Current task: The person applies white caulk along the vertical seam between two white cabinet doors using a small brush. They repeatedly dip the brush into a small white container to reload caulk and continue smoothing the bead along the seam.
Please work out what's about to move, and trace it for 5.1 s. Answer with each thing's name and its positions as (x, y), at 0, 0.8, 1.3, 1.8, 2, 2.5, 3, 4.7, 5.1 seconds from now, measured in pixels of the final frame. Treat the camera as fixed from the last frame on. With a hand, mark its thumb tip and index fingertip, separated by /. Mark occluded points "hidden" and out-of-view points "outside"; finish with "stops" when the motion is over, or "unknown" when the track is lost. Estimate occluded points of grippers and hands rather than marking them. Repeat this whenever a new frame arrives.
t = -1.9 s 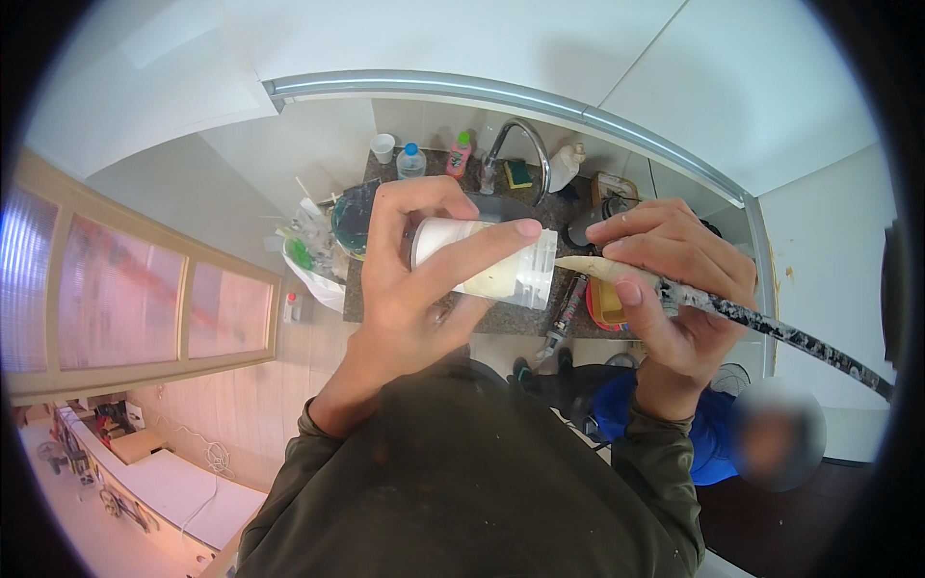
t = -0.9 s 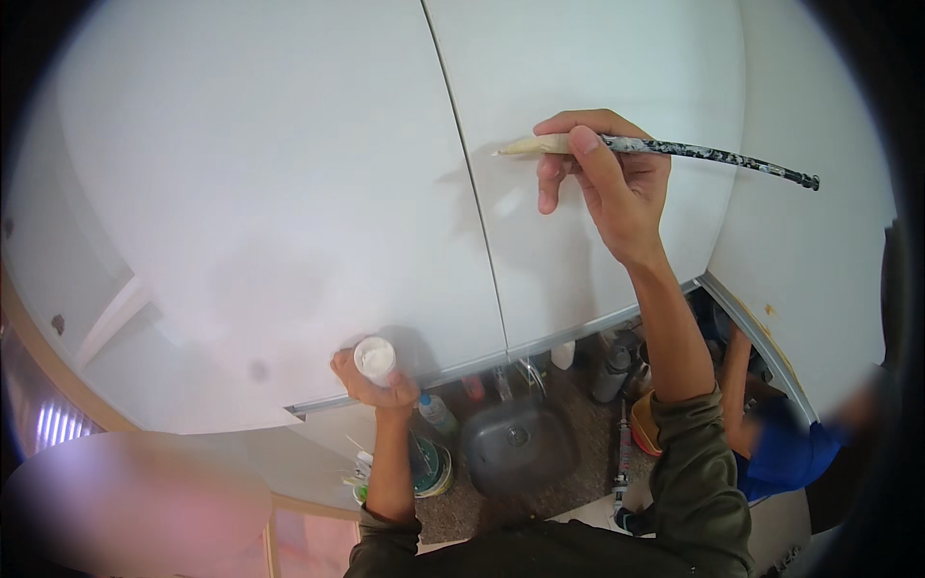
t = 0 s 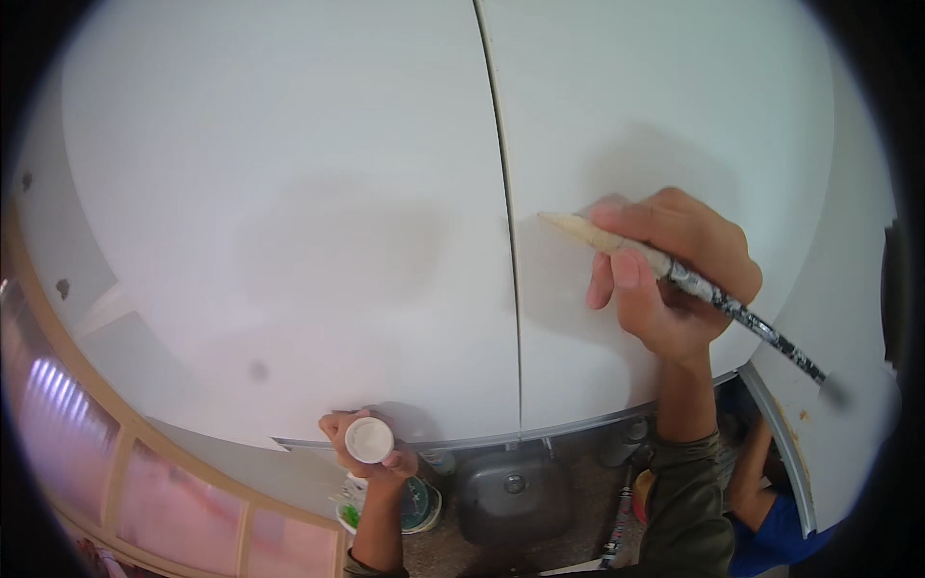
small paintbrush with paint-spattered black handle: (708, 292) (740, 128) (737, 131) (730, 130) (730, 134) (728, 134) (732, 149) (718, 173) (720, 173)
right hand: (616, 245)/(601, 207) (603, 68)/(576, 53) (603, 71)/(573, 51) (601, 75)/(571, 55) (604, 79)/(575, 62) (599, 77)/(569, 56) (604, 96)/(571, 74) (598, 127)/(566, 105) (597, 125)/(568, 102)

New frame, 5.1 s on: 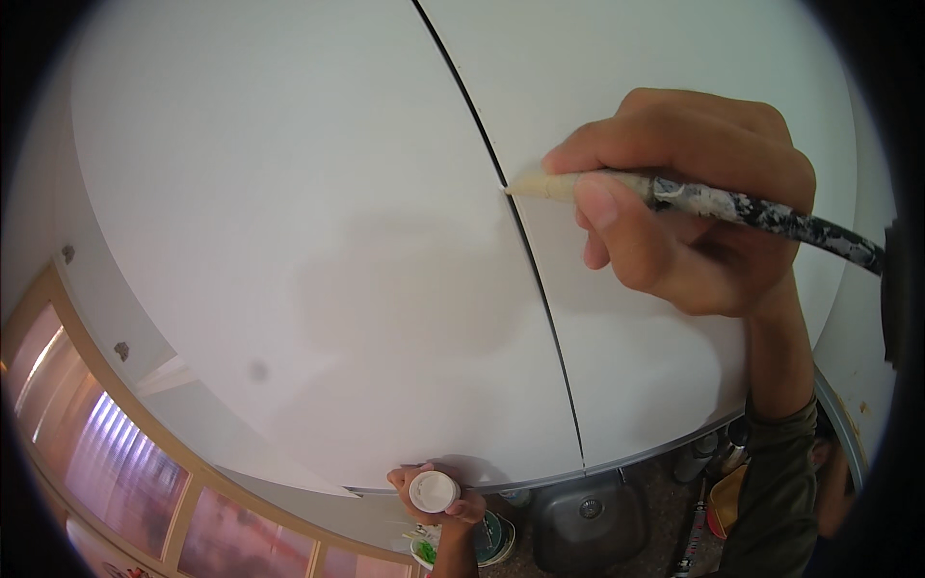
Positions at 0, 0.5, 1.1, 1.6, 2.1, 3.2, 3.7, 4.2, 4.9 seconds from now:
small paintbrush with paint-spattered black handle: (744, 210) (742, 210) (747, 255) (741, 255) (733, 258) (741, 267) (728, 300) (729, 295) (730, 303)
right hand: (607, 181)/(573, 162) (611, 190)/(577, 168) (624, 216)/(590, 184) (617, 221)/(584, 190) (617, 228)/(581, 199) (615, 240)/(582, 205) (614, 263)/(592, 225) (616, 265)/(590, 228) (617, 274)/(588, 242)

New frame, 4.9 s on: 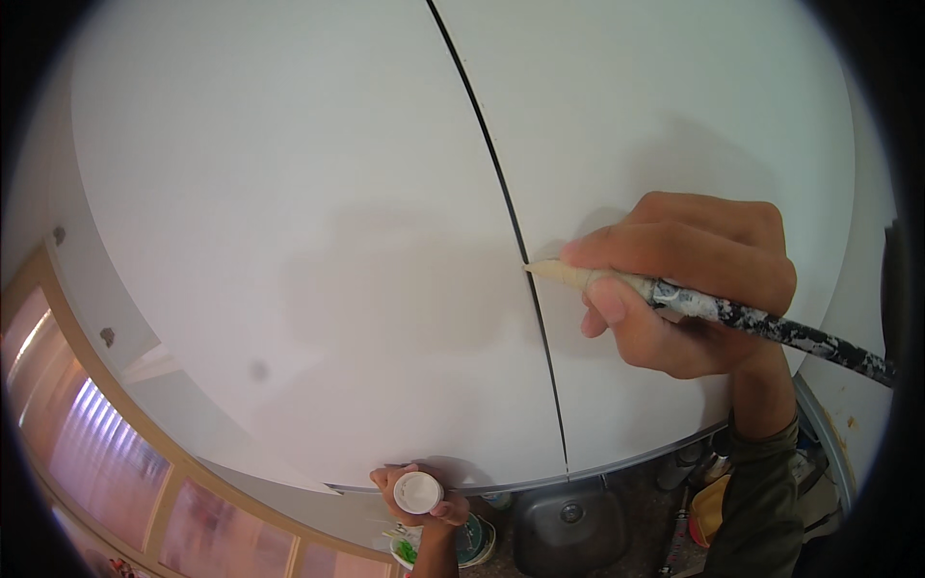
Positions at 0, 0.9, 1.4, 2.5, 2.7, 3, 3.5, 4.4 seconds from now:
small paintbrush with paint-spattered black handle: (730, 312) (723, 344) (725, 341) (709, 387) (711, 392) (711, 391) (704, 385) (773, 309)
right hand: (617, 278)/(590, 244) (603, 310)/(594, 274) (613, 308)/(592, 277) (599, 349)/(588, 312) (600, 361)/(593, 320) (600, 360)/(589, 318) (599, 354)/(585, 317) (662, 310)/(639, 301)

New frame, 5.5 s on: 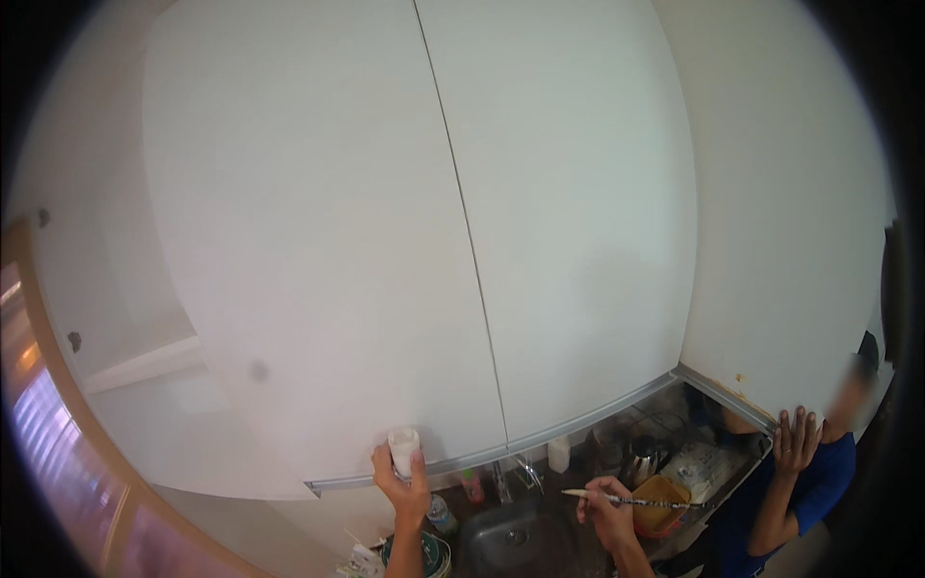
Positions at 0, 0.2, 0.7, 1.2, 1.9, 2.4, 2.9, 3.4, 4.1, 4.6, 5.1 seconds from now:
small paintbrush with paint-spattered black handle: (636, 501) (628, 513) (616, 503) (586, 507) (498, 523) (478, 550) outside outside hidden hidden hidden
small white plastic jar: (405, 451) (402, 460) (400, 481) (430, 534) outside outside outside outside hidden hidden hidden
left hand: (416, 450)/(405, 442) (411, 458)/(399, 445) (410, 482)/(403, 467) (448, 540)/(432, 515) outside outside outside outside unknown
right hand: (590, 493)/(588, 488) (575, 506)/(572, 501) (561, 506)/(554, 511) (549, 507)/(544, 504) (465, 533)/(457, 530) (445, 560)/(436, 555) outside outside unknown

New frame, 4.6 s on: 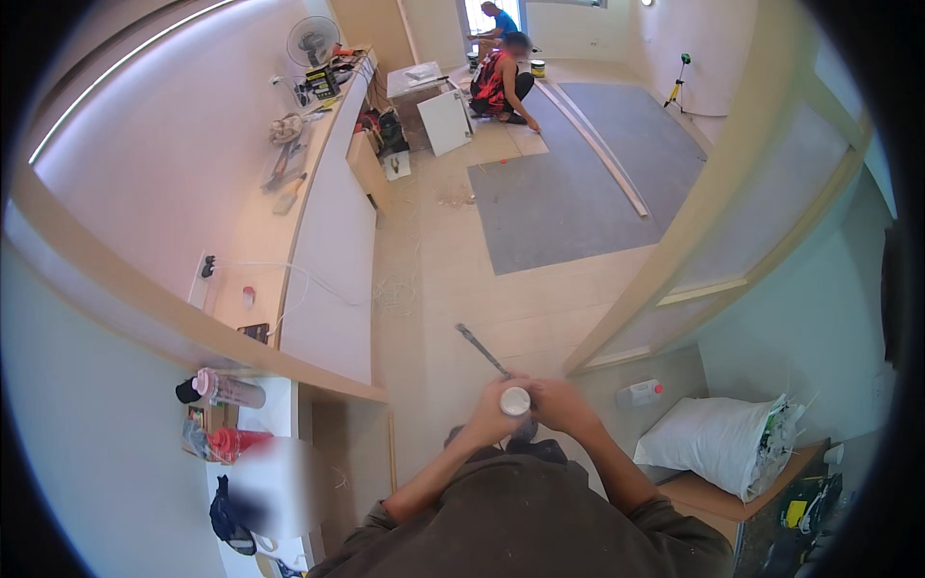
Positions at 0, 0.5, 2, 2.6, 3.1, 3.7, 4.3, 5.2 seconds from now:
small paintbrush with paint-spattered black handle: (500, 367) (588, 374) outside outside hidden hidden hidden hidden
small white plastic jar: (515, 402) (518, 356) (718, 533) (780, 537) hidden hidden hidden hidden
left hand: (525, 408)/(537, 384) (524, 369)/(547, 360) (709, 550)/(724, 536) (771, 551)/(776, 543) unknown
right hand: (523, 398)/(523, 393) (579, 378)/(585, 390) outside outside unknown

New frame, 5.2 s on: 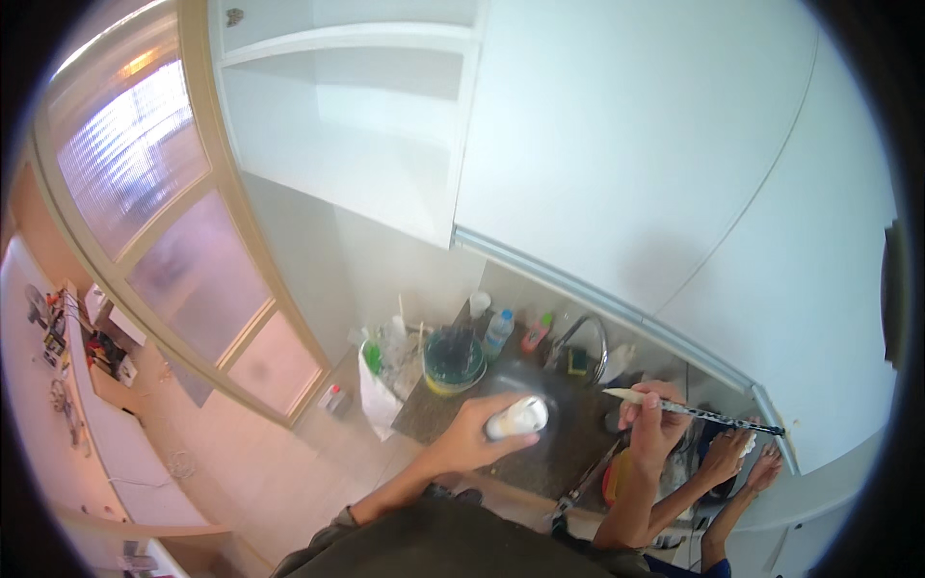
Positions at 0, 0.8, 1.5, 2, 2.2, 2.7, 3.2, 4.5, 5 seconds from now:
small paintbrush with paint-spattered black handle: (694, 412) (571, 148) (539, 116) (526, 118) (539, 120) (567, 278) (596, 351) (597, 334) (578, 305)
small white plastic jar: (516, 419) (459, 279) (511, 249) (503, 252) (494, 260) (446, 319) (477, 370) (478, 355) (470, 345)
left hand: (530, 438)/(535, 400) (469, 285)/(470, 237) (518, 252)/(518, 202) (504, 260)/(507, 203) (497, 263)/(498, 214) (478, 306)/(461, 294) (497, 359)/(479, 335) (489, 340)/(478, 326) (481, 329)/(465, 315)
right hand: (650, 393)/(636, 388) (564, 113)/(538, 91) (530, 94)/(518, 89) (522, 101)/(490, 79) (517, 92)/(498, 72) (493, 303)/(495, 294) (518, 357)/(518, 351) (512, 345)/(512, 333) (505, 328)/(501, 318)

